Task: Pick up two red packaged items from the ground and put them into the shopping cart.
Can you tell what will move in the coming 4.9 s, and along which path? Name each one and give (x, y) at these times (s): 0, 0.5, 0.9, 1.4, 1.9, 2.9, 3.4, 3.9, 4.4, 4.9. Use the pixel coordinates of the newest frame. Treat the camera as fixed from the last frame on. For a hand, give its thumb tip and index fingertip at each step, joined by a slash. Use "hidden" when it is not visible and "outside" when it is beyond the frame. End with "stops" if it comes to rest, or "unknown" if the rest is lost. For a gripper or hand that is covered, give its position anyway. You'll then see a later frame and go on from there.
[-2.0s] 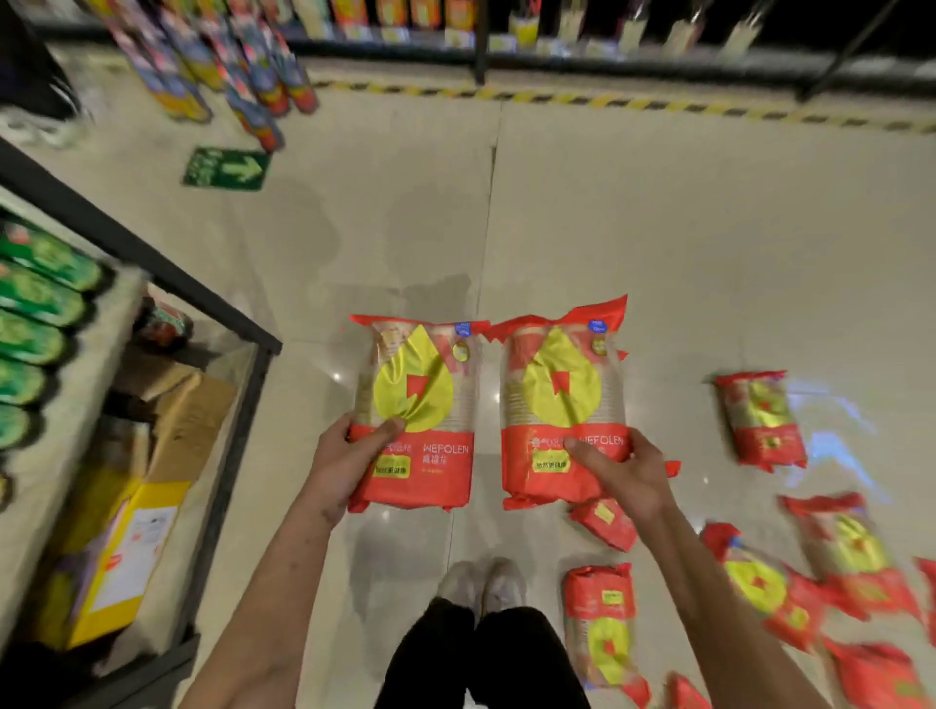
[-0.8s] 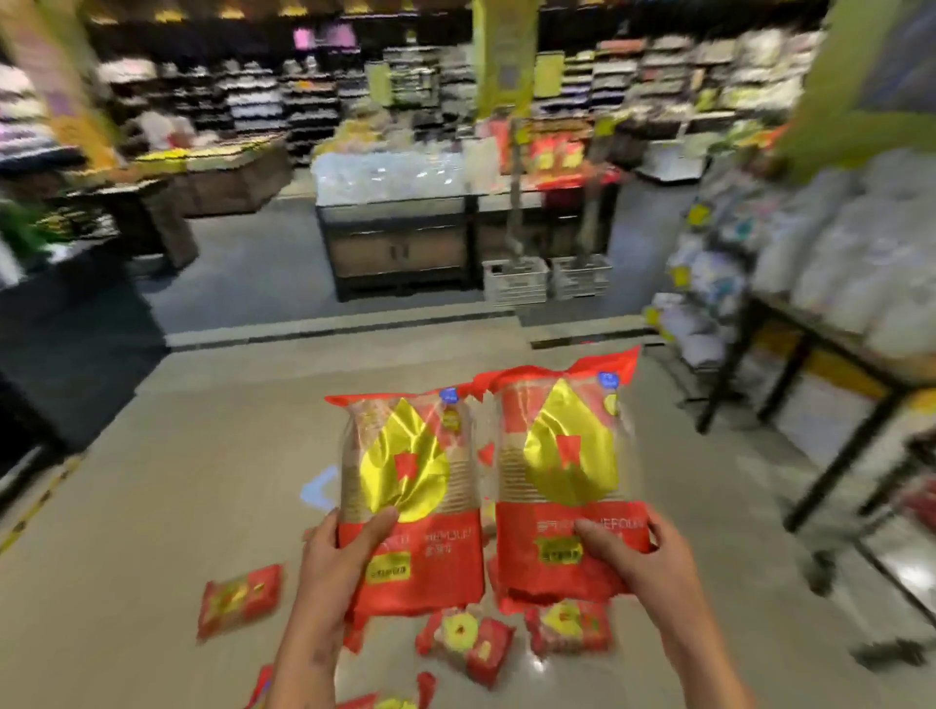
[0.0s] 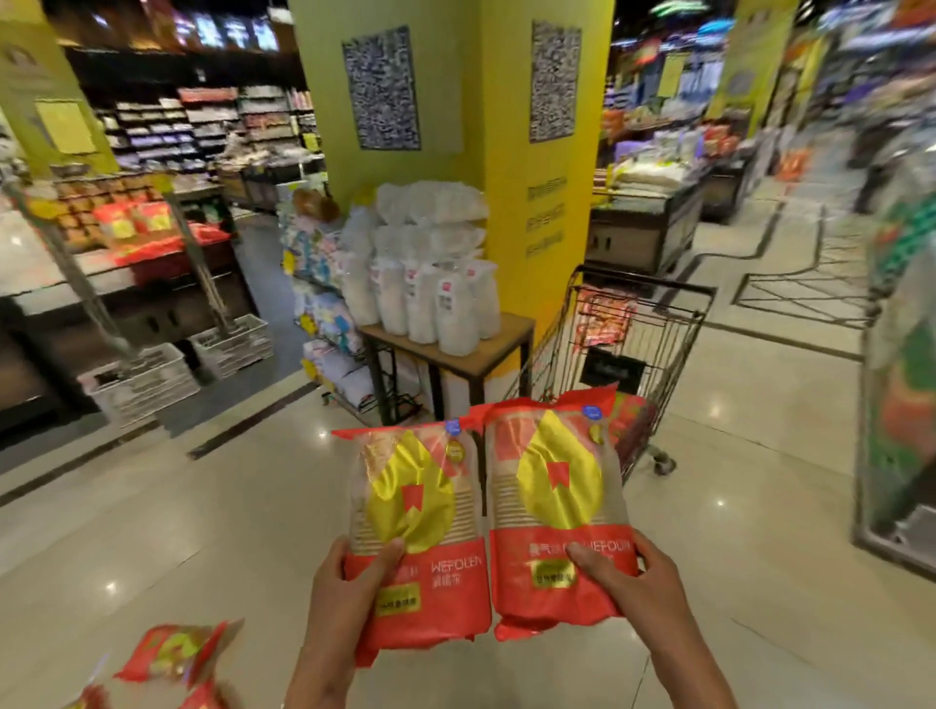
red and gold paper cup pack: (417, 532) (572, 376) (637, 317) (610, 315) (598, 386) (603, 393) (635, 340) hidden hidden hidden
red and gold paper cup pack: (557, 512) (672, 369) (719, 309) (665, 284) (618, 346) (620, 370) (648, 324) hidden hidden hidden
left hand: (404, 545)/(389, 545) (565, 382)/(549, 383) (635, 312)/(607, 325) (603, 317)/(583, 331) (600, 384)/(594, 409) (615, 399)/(606, 408) (600, 338)/(582, 347) (645, 402)/(635, 417) (656, 617)/(634, 662) outside
right hand: (570, 555)/(588, 532) (683, 396)/(702, 399) (725, 330)/(741, 331) (671, 308)/(678, 304) (632, 357)/(635, 361) (634, 379)/(638, 379) (599, 320)/(586, 331) (595, 366)/(569, 373) (568, 537)/(534, 558) outside

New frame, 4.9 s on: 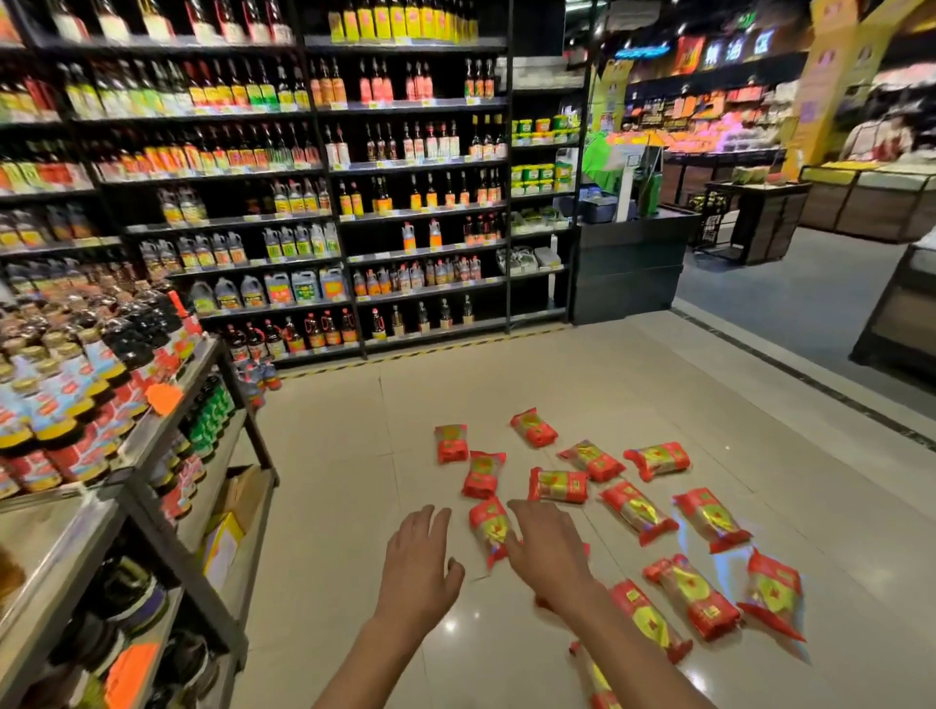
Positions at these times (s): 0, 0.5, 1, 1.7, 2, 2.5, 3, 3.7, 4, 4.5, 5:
red and gold paper cup pack: (450, 441) (450, 441) (450, 441) (450, 441) (450, 441) (452, 441) (452, 421) (479, 283) (490, 270) (481, 304) (488, 400)
red and gold paper cup pack: (484, 474) (484, 474) (484, 474) (484, 474) (484, 474) (480, 474) (487, 432) (505, 291) (497, 276) (454, 317) (417, 440)
left hand: (452, 573)/(446, 529) (420, 415)/(415, 395) (425, 340)/(426, 332) (450, 347)/(450, 351) (454, 413)/(451, 415) (454, 442)/(451, 446) (452, 419)/(446, 422) (470, 276)/(474, 282) (476, 262)/(490, 269) (456, 294)/(491, 307) (459, 394)/(497, 391)
right hand: (509, 531)/(508, 508) (458, 392)/(459, 387) (456, 334)/(459, 327) (474, 351)/(478, 349) (479, 422)/(489, 424) (477, 469)/(489, 482) (484, 428)/(497, 437) (502, 286)/(516, 294) (490, 268)/(507, 285) (444, 308)/(456, 335) (409, 420)/(403, 468)

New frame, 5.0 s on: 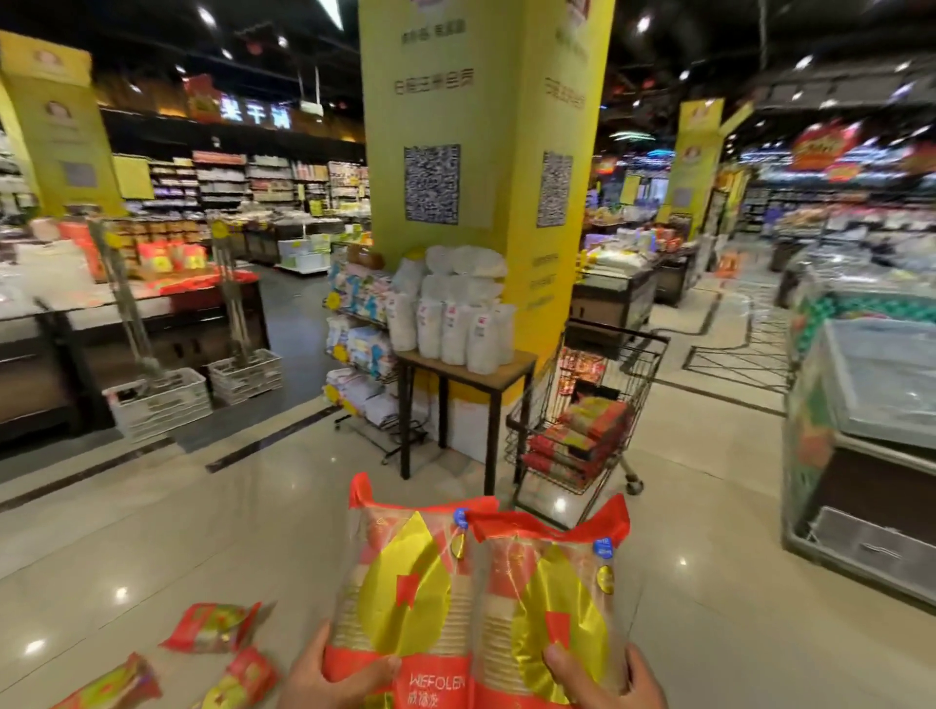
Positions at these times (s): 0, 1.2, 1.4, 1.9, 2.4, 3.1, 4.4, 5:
red and gold paper cup pack: (407, 607) (673, 384) (659, 366) (632, 340) (600, 351) (571, 432) (613, 373) hidden
red and gold paper cup pack: (548, 621) (731, 388) (711, 368) (666, 332) (623, 333) (603, 395) (637, 355) hidden
left hand: (408, 671)/(373, 613) (691, 383)/(651, 385) (675, 365)/(642, 369) (643, 336)/(616, 343) (611, 345)/(590, 359) (581, 428)/(572, 434) (608, 368)/(594, 367) (622, 388)/(605, 386)
right hand: (530, 668)/(573, 650) (734, 383)/(737, 397) (712, 361)/(716, 373) (668, 329)/(666, 340) (621, 335)/(617, 339) (605, 389)/(608, 394) (602, 347)/(593, 347) (610, 369)/(596, 368)

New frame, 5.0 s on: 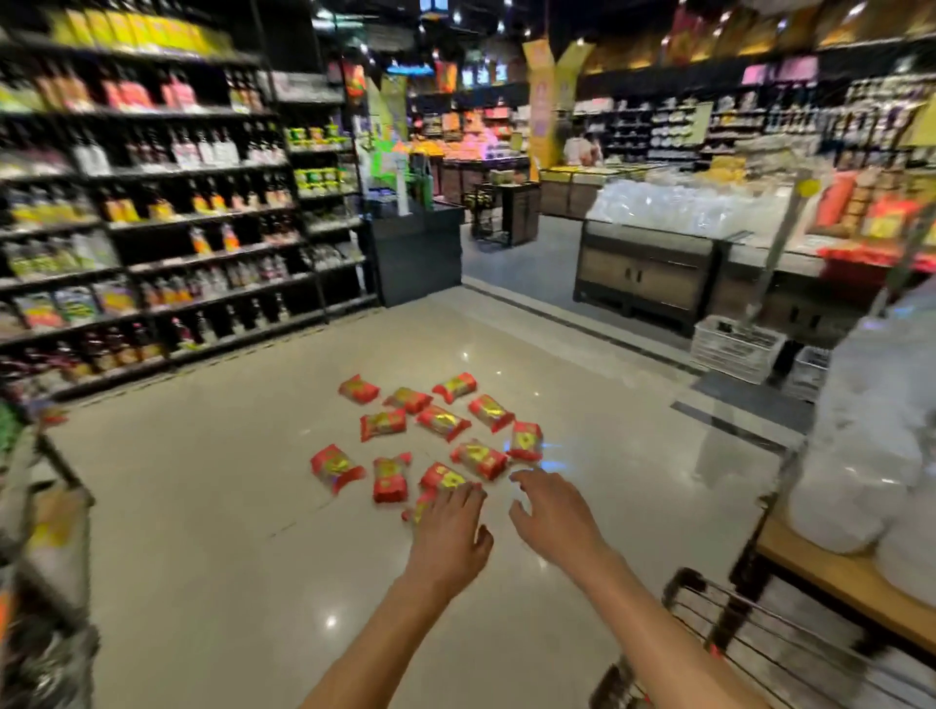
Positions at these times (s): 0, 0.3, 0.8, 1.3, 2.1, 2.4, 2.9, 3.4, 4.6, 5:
red and gold paper cup pack: (336, 468) (336, 468) (336, 468) (336, 468) (336, 468) (336, 468) (333, 466) (332, 453) (371, 251) (404, 259)
red and gold paper cup pack: (390, 477) (390, 477) (390, 477) (390, 477) (390, 477) (390, 477) (388, 477) (380, 460) (402, 257) (416, 273)
left hand: (484, 534)/(485, 498) (341, 517)/(346, 487) (307, 395)/(308, 380) (287, 359)/(292, 347) (313, 359)/(311, 365) (332, 417)/(326, 420) (337, 461)/(333, 469) (334, 445)/(329, 453) (360, 243)/(365, 247) (388, 248)/(402, 255)
right hand: (514, 500)/(511, 472) (402, 458)/(401, 449) (341, 374)/(340, 363) (324, 341)/(328, 339) (359, 355)/(363, 355) (374, 412)/(380, 413) (385, 471)/(402, 475) (376, 453)/(393, 457) (391, 249)/(412, 258) (403, 261)/(422, 280)

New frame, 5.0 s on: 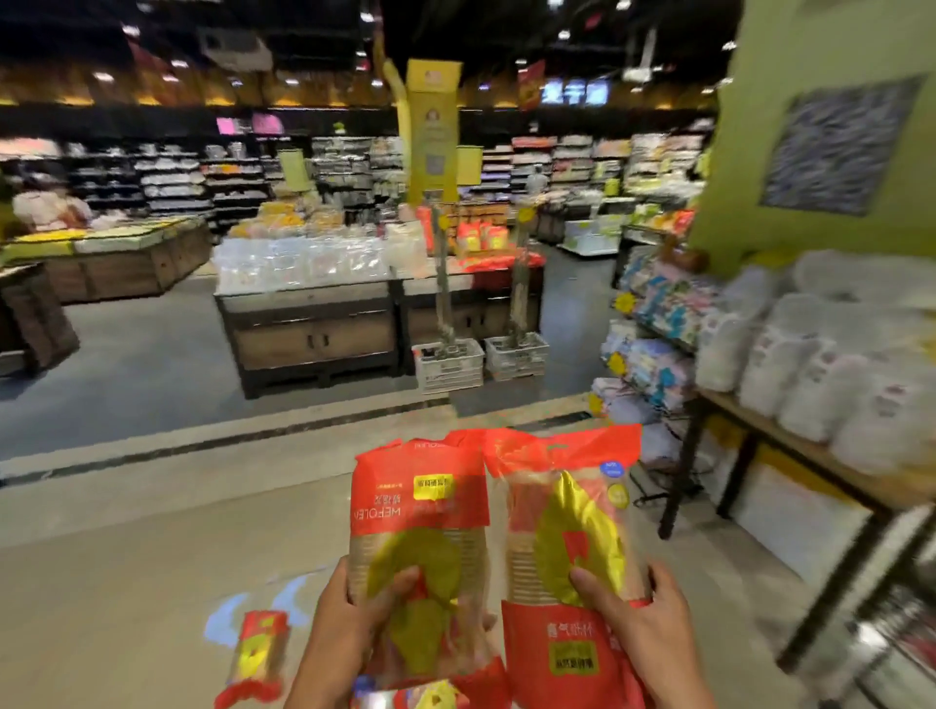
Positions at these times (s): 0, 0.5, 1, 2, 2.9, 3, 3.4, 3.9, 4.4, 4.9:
red and gold paper cup pack: (420, 563) (816, 695) outside outside outside outside outside outside outside outside
red and gold paper cup pack: (567, 570) outside outside outside outside outside outside outside outside outside
left hand: (427, 585)/(396, 559) outside/(773, 667) outside outside outside outside outside outside outside outside
right hand: (569, 579)/(610, 573) outside outside outside outside outside outside outside outside outside

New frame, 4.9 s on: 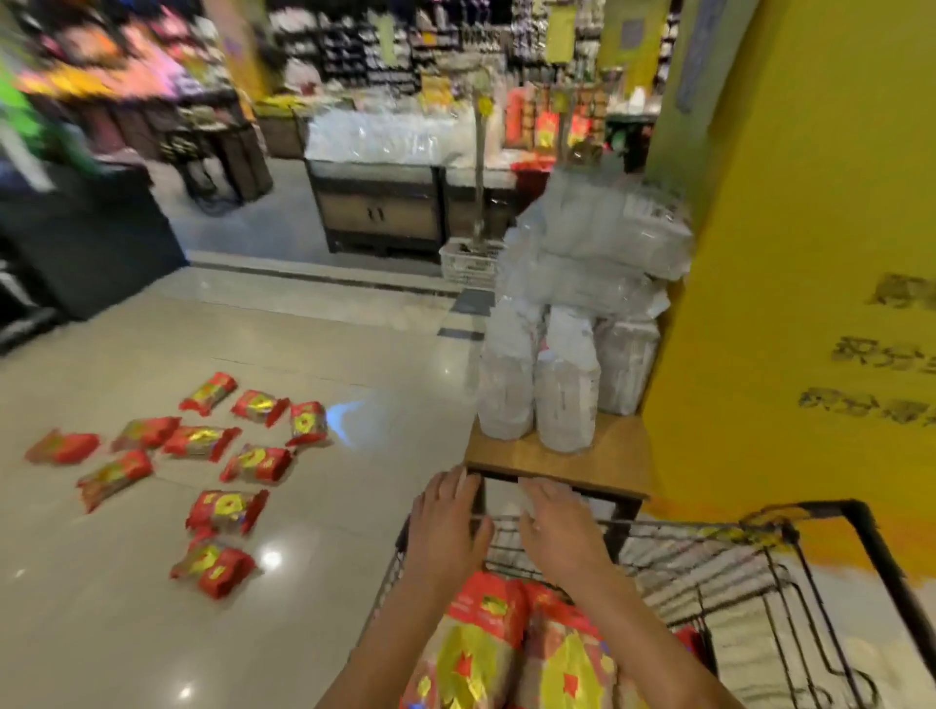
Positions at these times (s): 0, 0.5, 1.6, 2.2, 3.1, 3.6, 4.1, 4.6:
red and gold paper cup pack: (214, 564) (214, 564) (214, 564) (214, 564) (214, 564) (211, 565) (172, 539) (64, 393)
red and gold paper cup pack: (227, 510) (227, 510) (227, 510) (227, 510) (227, 510) (222, 510) (200, 483) (126, 364)
left hand: (486, 519)/(475, 485) (163, 599)/(139, 560) (6, 420)/outside (68, 394)/(53, 394) (204, 525)/(187, 543) (207, 557)/(206, 573) (167, 528)/(168, 546) (58, 381)/(52, 397)
right hand: (522, 519)/(524, 486) (242, 527)/(231, 484) (87, 389)/(93, 368) (105, 368)/(99, 363) (220, 484)/(225, 479) (230, 510)/(236, 503) (206, 479)/(213, 471) (131, 359)/(140, 356)

